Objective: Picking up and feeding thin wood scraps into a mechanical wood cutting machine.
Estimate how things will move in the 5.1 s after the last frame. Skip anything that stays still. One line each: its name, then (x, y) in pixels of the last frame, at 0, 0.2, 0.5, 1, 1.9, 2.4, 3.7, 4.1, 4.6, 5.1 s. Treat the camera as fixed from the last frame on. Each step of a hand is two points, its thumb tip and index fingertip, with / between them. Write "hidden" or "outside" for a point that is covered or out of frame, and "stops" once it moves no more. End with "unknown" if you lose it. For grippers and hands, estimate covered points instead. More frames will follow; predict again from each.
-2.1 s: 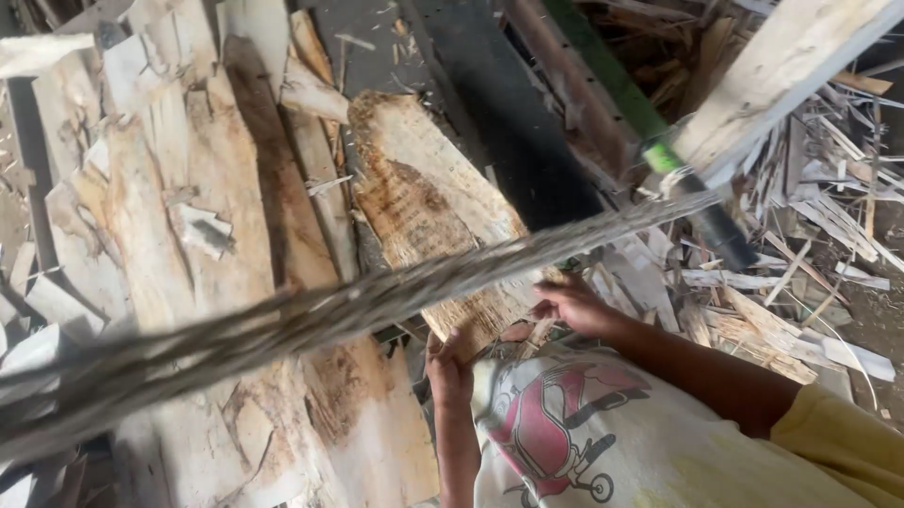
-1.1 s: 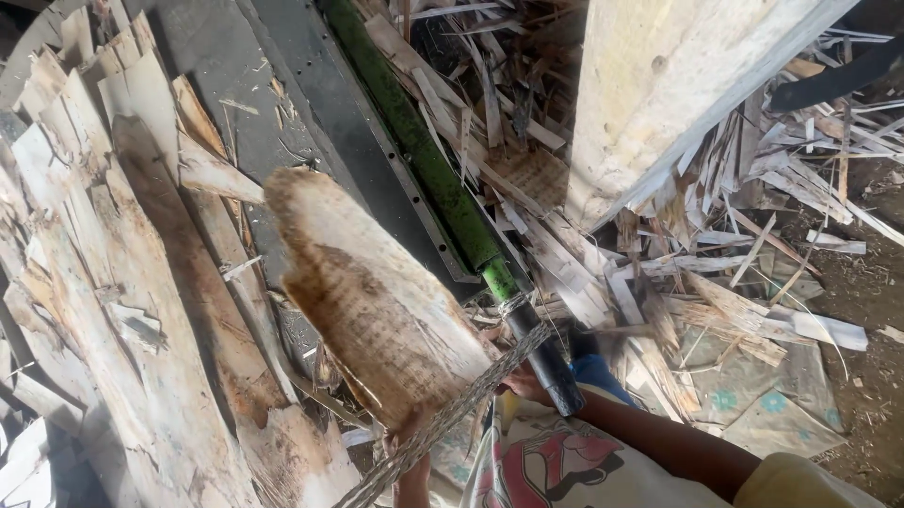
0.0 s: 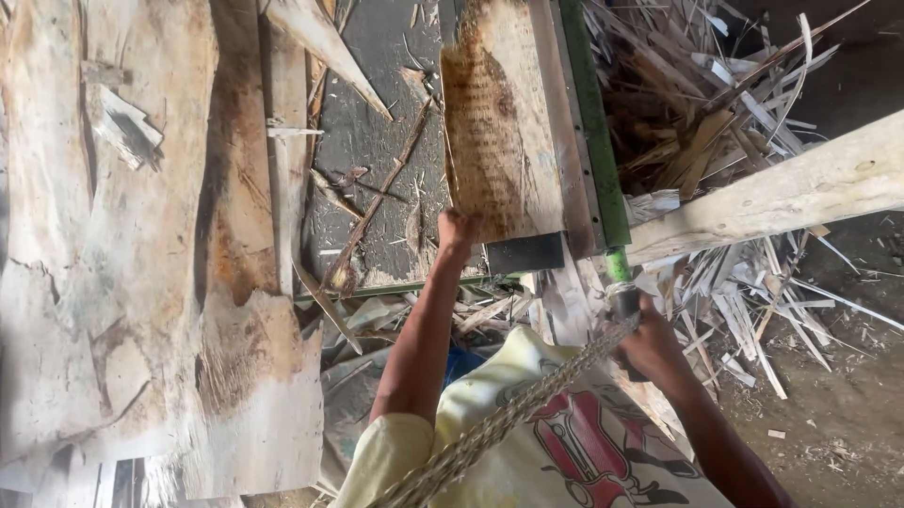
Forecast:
small brown-stained veneer piece: (501, 124) (507, 129) (505, 134) (471, 141) (487, 198) (468, 201) (506, 180) (513, 136) stops
green cutter blade lever with black handle: (616, 261) (637, 252) (628, 258) (610, 263) (636, 260) (636, 260) (637, 253) (627, 250) (625, 244) (599, 272)
left hand: (479, 216)/(476, 217) (483, 214)/(474, 218) (481, 215)/(475, 220) (452, 239)/(451, 233) (469, 305)/(470, 298) (448, 315)/(449, 300) (490, 270)/(471, 243) (503, 217)/(477, 188) (506, 200)/(478, 173) (502, 192)/(482, 170)
right hand: (605, 325)/(620, 303) (631, 324)/(643, 288) (618, 326)/(625, 302) (599, 322)/(617, 304) (563, 312)/(559, 296) (592, 365)/(587, 359) (672, 338)/(647, 298) (623, 333)/(642, 285) (619, 321)/(640, 276) (596, 330)/(611, 302)

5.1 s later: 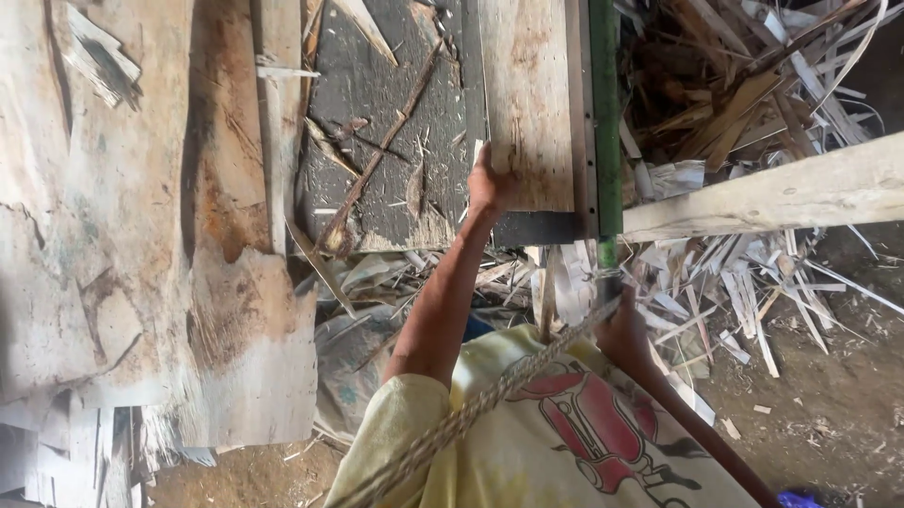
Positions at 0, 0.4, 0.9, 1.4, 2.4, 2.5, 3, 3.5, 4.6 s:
small brown-stained veneer piece: (528, 92) (504, 107) (453, 181) (450, 190) (433, 166) (411, 161) (385, 196) (485, 144) (528, 60)
green cutter blade lever with black handle: (609, 251) (609, 255) (639, 242) (641, 246) (624, 251) (631, 245) (637, 237) (649, 240) (634, 234)
left hand: (513, 161)/(493, 135) (486, 201)/(471, 169) (332, 215)/(295, 170) (399, 245)/(410, 250) (384, 204)/(376, 208) (373, 208)/(368, 209) (318, 205)/(294, 187) (473, 187)/(420, 156) (516, 158)/(493, 128)
right hand: (601, 314)/(619, 286) (602, 321)/(623, 293) (620, 322)/(647, 293) (621, 327)/(650, 294) (620, 323)/(628, 292) (627, 327)/(636, 290) (636, 325)/(623, 293) (559, 285)/(555, 286) (616, 296)/(632, 270)

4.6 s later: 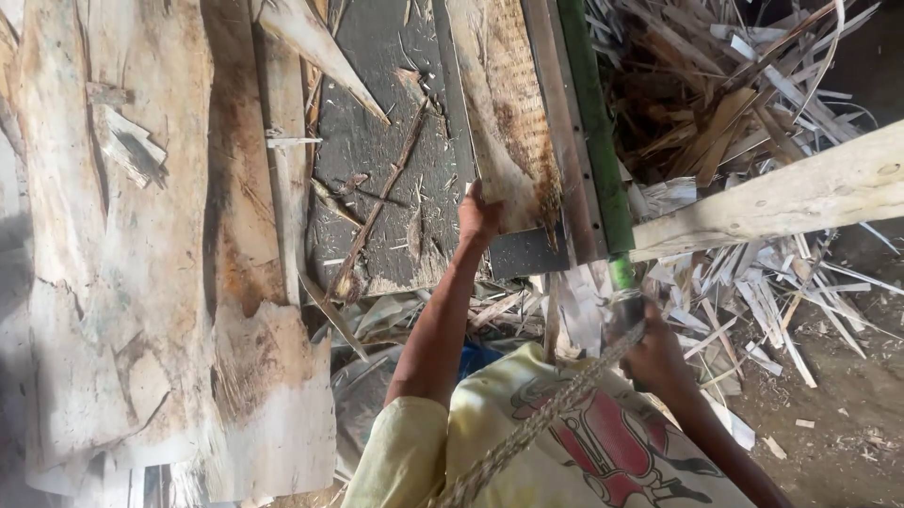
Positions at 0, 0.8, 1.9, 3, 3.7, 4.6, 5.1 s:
small brown-stained veneer piece: (506, 113) (519, 123) (452, 246) hidden hidden hidden hidden
green cutter blade lever with black handle: (621, 270) (605, 283) (669, 240) hidden hidden hidden hidden
squarish jagged-edged veneer piece: (274, 398) (274, 398) (274, 398) (280, 376) (301, 380) (313, 360) (290, 368)
left hand: (503, 202)/(479, 176) (513, 202)/(486, 177) (450, 358)/(438, 318) (255, 434)/(221, 419) (235, 454)/(209, 444) (187, 433)/(168, 424) (178, 392)/(179, 383)
right hand: (609, 334)/(622, 306) (597, 331)/(617, 312) (710, 329)/(677, 317) (459, 337)/(455, 326) (346, 396)/(349, 388) (372, 366)/(372, 348) (372, 357)/(372, 340)

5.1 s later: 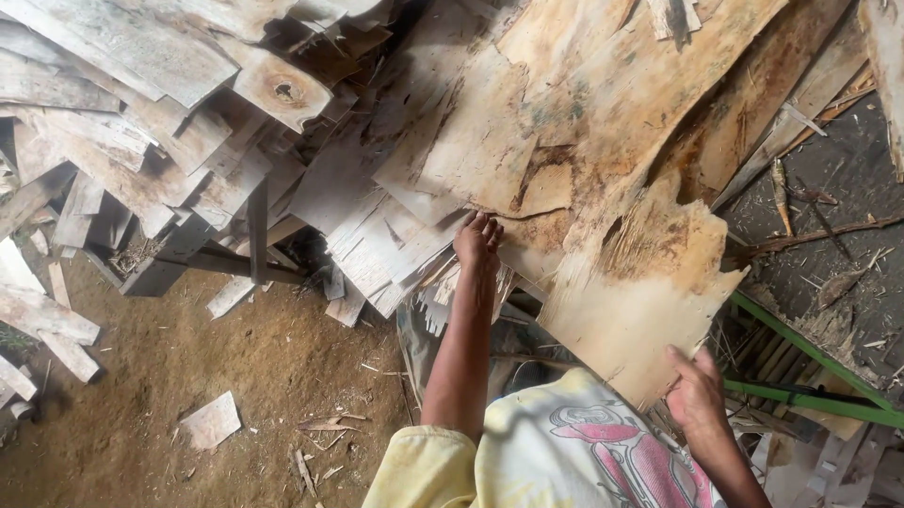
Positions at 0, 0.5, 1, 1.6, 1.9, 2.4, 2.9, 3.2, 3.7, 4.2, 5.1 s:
long irregular veneer sheet: (621, 99) (617, 100) (651, 83) (697, 100) (723, 105) (721, 88) (761, 98) (769, 110) (746, 114) (749, 130) (853, 191)
squarish jagged-edged veneer piece: (643, 296) (640, 290) (672, 282) (812, 250) stops
wide orange-stained veneer sheet: hidden hidden (528, 227) (528, 59) (529, 66) (502, 70) (579, 109) (590, 121) (588, 135) (573, 151) (516, 177)
left hand: (480, 216)/(474, 209) (460, 201)/(462, 200) (462, 169)/(477, 174) (550, 247)/(544, 235) (578, 256)/(571, 229) (544, 240)/(546, 215) (528, 118)/(570, 110) (567, 145)/(561, 138) (578, 162)/(583, 149) (577, 164)/(567, 152) (444, 128)/(457, 128)
right hand: (670, 348)/(671, 337) (677, 348)/(679, 333) (701, 349)/(710, 320) (627, 319)/(672, 280) (540, 244)/(563, 188) (522, 223)/(519, 172) (624, 262)/(611, 215) (643, 271)/(628, 230) (659, 86)/(688, 66) (660, 49)/(659, 66) (874, 58)/(862, 88)

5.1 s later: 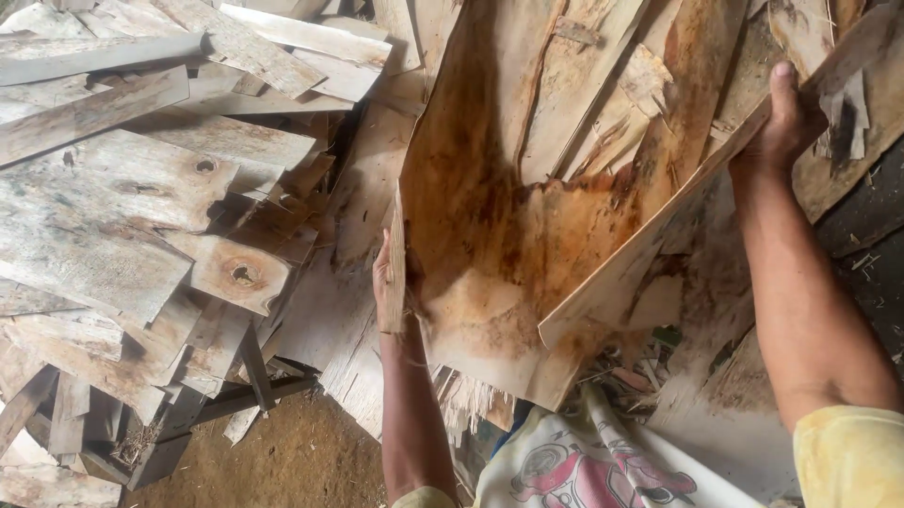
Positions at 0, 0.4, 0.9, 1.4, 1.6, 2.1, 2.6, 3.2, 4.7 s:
long irregular veneer sheet: (805, 176) (715, 217) (756, 244) (769, 242) (782, 255) (787, 266) (763, 240) (759, 206) outside
squarish jagged-edged veneer piece: (734, 381) (734, 381) (741, 434) (716, 421) (762, 435) (793, 446) outside (877, 457) hidden
wide orange-stained veneer sheet: (473, 233) (466, 195) stops
left hand: (384, 233)/(397, 229) (433, 291)/(441, 276) (502, 311)/(498, 301) (510, 310)/(529, 304) (557, 360)/(531, 348) (713, 383)/(691, 385) (739, 372)/(719, 376) (652, 385)/(633, 366) (863, 349)/(858, 322)
right hand: (781, 63)/(779, 89) (572, 222)/(621, 191) (715, 464)/(783, 479) (738, 490)/(726, 479) (797, 507)/(779, 490) outside/(795, 497) outside outside (832, 404)/(829, 399)

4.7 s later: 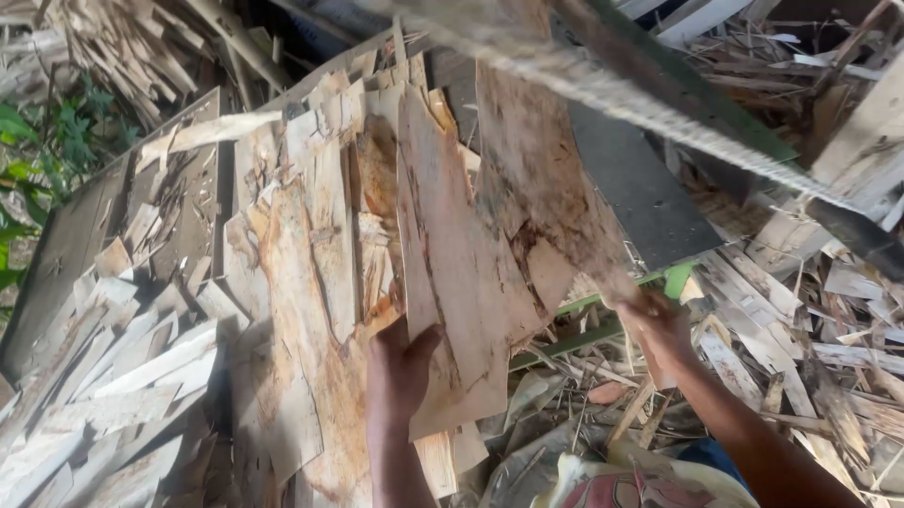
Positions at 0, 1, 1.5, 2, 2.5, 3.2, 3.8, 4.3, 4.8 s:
green cutter blade lever with black handle: (791, 172) (791, 172) (791, 172) (791, 172) (816, 183) (851, 157) (810, 202) stops
long irregular veneer sheet: (534, 169) (613, 184) (650, 179) (629, 157) (614, 127) (628, 127) (627, 127) (620, 143) (617, 145)
left hand: (436, 329)/(433, 312) (547, 348)/(543, 350) (584, 344)/(573, 335) (546, 325)/(551, 320) (562, 273)/(555, 261) (570, 267)/(561, 257) (574, 267)/(565, 256) (568, 285)/(558, 276) (568, 281)/(553, 261)
right hand: (623, 307)/(625, 303) (752, 277)/(758, 274) (792, 285)/(807, 282) (828, 265)/(822, 252) (840, 257)/(840, 234) (885, 238)/(881, 218) (841, 271)/(836, 250) (837, 258)/(839, 239) (839, 265)/(842, 245)

